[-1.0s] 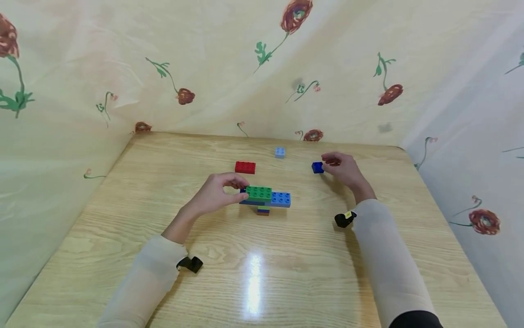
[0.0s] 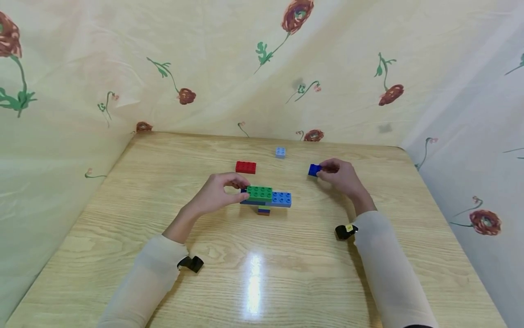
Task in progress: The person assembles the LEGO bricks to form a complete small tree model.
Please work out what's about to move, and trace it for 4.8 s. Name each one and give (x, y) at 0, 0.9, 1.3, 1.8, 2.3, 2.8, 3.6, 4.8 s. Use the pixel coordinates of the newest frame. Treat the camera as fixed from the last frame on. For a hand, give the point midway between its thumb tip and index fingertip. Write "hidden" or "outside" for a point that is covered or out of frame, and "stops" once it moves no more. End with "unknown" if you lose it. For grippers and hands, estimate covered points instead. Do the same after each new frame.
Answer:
dark blue square brick: (314, 170) (291, 184) (280, 194) stops
left hand: (257, 191) (257, 191) (257, 192) (258, 192) (258, 191) (258, 192) (257, 192) (248, 162)
right hand: (327, 170) (305, 185) (293, 194) (292, 196) stops

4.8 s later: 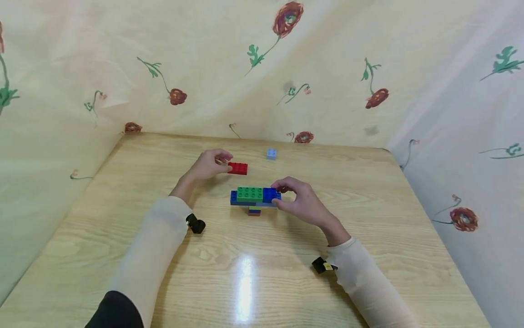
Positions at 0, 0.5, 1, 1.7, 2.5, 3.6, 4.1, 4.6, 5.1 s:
red rectangular brick: (237, 169) (239, 169) (241, 162) (256, 179) (255, 185) stops
left hand: (240, 163) (242, 168) (243, 162) (256, 179) (257, 185) stops
right hand: (280, 196) (280, 196) (280, 195) (280, 192) (277, 189) (275, 185) (274, 185) (273, 186) (276, 179)

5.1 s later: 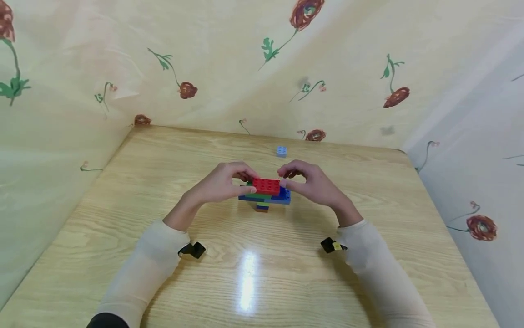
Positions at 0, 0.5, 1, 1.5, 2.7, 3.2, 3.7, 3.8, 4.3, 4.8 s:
light blue square brick: (282, 151) (282, 151) (282, 151) (281, 150) (287, 145) (281, 164) (269, 179) stops
right hand: (288, 179) (299, 153) (299, 146) (294, 150) (301, 147) (296, 167) (284, 182) stops

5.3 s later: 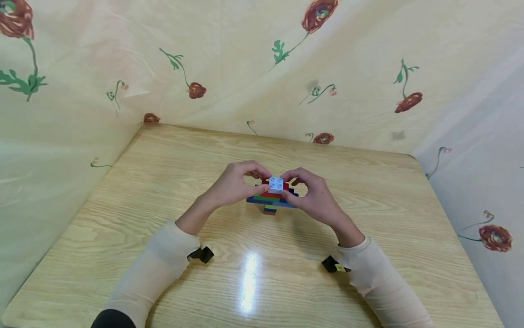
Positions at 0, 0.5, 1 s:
red rectangular brick: (273, 193) (274, 185) (275, 173)
light blue square brick: (276, 184) (277, 176) (276, 165)
multicolored LEGO tree model: (271, 201) (272, 195) (273, 187)
left hand: (279, 183) (278, 176) (278, 168)
right hand: (290, 187) (291, 178) (291, 168)

